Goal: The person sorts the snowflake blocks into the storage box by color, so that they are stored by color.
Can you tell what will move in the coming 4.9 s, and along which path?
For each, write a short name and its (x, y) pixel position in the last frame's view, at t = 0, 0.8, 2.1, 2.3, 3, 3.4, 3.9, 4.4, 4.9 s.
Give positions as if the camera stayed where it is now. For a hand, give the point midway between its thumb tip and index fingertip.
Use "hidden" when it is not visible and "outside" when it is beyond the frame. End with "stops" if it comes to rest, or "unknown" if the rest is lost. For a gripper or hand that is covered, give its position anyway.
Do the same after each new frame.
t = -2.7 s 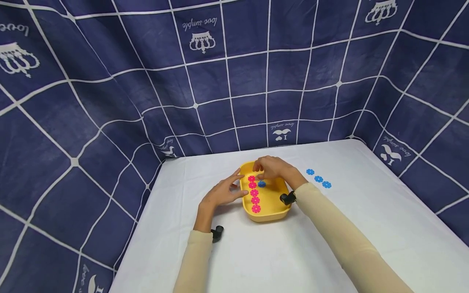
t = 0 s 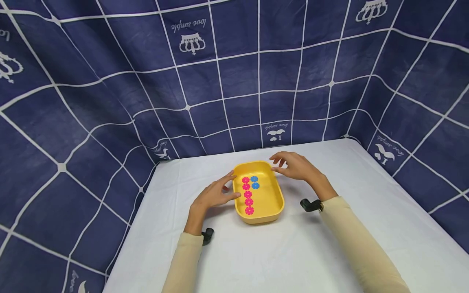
right hand: (270, 166) (288, 164) (308, 171) (308, 172) (314, 181) (313, 182) (313, 182) (313, 181) (312, 177)

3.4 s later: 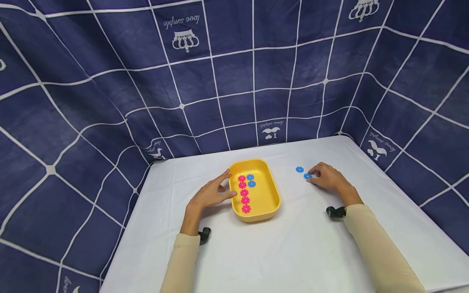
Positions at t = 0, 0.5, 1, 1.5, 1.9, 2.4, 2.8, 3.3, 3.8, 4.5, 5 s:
blue snowflake block: (308, 176) (307, 176) (307, 175) (306, 171) (307, 169) (308, 162) (309, 163) (300, 166) (281, 168) (265, 174) (258, 176)
right hand: (309, 179) (308, 179) (309, 178) (308, 174) (309, 171) (310, 164) (310, 165) (301, 168) (282, 171) (264, 177) (257, 179)

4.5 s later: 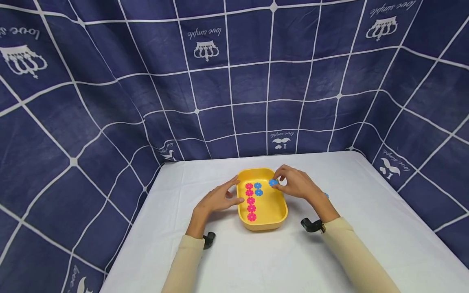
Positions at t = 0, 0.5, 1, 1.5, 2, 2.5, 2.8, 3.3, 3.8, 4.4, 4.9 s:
blue snowflake block: (273, 183) (266, 185) (262, 185) (260, 187) (258, 189) (256, 191) (256, 191) (258, 195) (258, 199) stops
right hand: (272, 186) (265, 188) (261, 189) (259, 191) (257, 193) (254, 193) (254, 194) (257, 199) stops

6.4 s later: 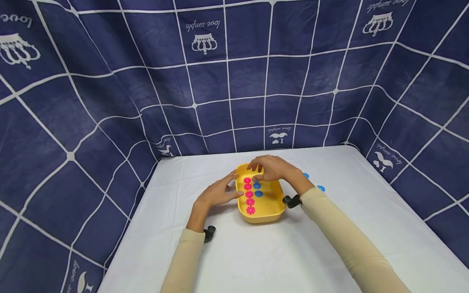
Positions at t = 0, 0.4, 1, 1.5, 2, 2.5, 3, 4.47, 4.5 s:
right hand: (248, 176) (249, 172) (260, 174) (279, 171) (297, 168) (313, 166) (316, 171) (322, 192) (322, 192)

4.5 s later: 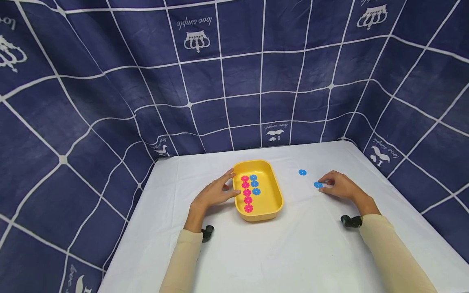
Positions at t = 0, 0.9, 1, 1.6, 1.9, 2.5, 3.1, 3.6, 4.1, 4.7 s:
blue snowflake block: (318, 185) (318, 185) (318, 185) (318, 180) (317, 174) (316, 172) (302, 176) (284, 175) (268, 180) (261, 182)
right hand: (320, 188) (320, 188) (320, 188) (320, 183) (319, 176) (317, 174) (304, 177) (284, 177) (267, 183) (260, 185)

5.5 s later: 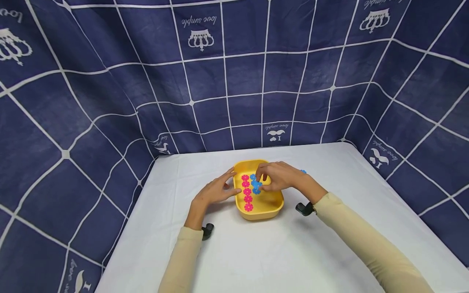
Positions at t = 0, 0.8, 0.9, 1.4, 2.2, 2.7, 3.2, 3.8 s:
blue snowflake block: (258, 186) (256, 191) (257, 193) (258, 196) stops
right hand: (257, 187) (255, 195) (256, 197) (256, 200) (257, 200) (255, 196) (253, 185) (264, 178)

